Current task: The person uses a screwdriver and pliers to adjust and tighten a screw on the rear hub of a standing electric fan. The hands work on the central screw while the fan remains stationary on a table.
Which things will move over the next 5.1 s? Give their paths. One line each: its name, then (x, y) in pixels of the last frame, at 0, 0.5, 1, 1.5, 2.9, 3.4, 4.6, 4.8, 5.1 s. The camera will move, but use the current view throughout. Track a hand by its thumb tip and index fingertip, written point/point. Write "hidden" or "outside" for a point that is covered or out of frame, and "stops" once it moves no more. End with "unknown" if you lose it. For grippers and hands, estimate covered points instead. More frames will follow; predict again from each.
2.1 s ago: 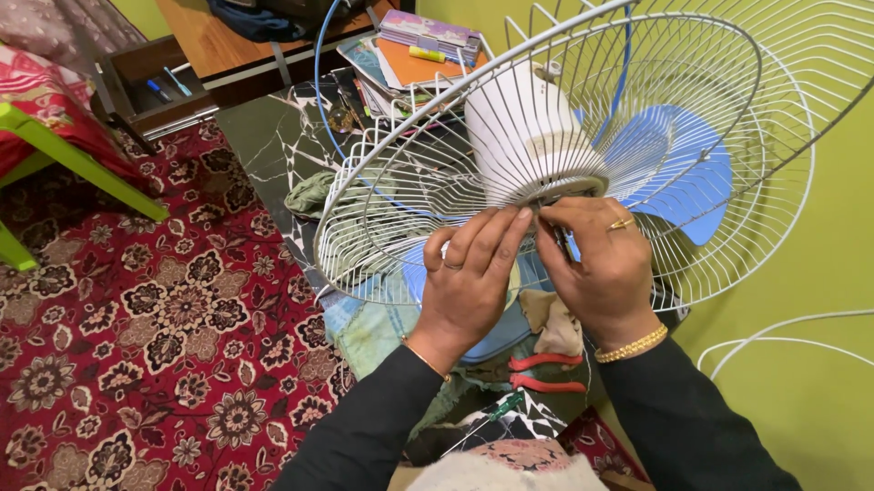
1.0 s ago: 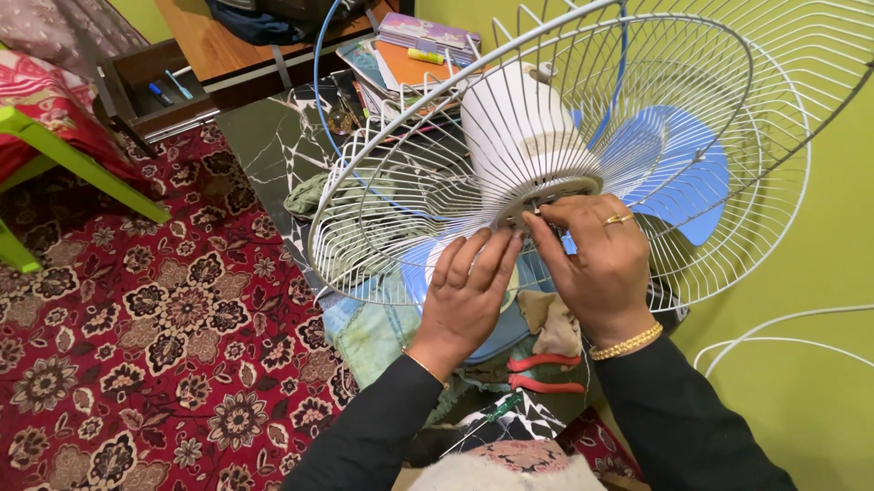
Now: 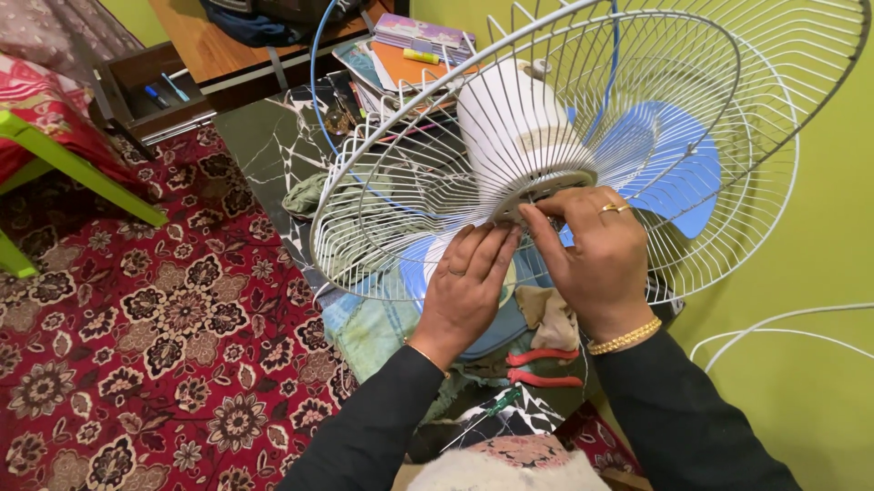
right hand: (528, 210)/(549, 206) (528, 208)/(544, 205) (525, 205)/(548, 210) (523, 210)/(543, 210) (516, 211)/(553, 217) (520, 199)/(547, 219) (516, 205)/(541, 209) (520, 204)/(544, 219) (518, 200)/(543, 224)

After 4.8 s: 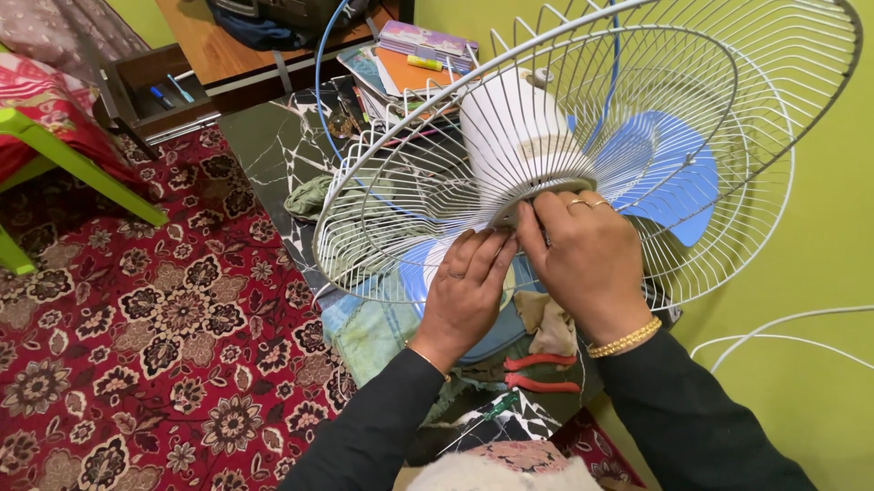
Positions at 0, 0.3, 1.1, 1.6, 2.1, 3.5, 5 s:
right hand: (522, 210)/(546, 226) (521, 207)/(544, 231) (524, 216)/(538, 209) (520, 219)/(538, 203) (524, 214)/(541, 211) (525, 218)/(538, 206) (521, 221)/(537, 200)

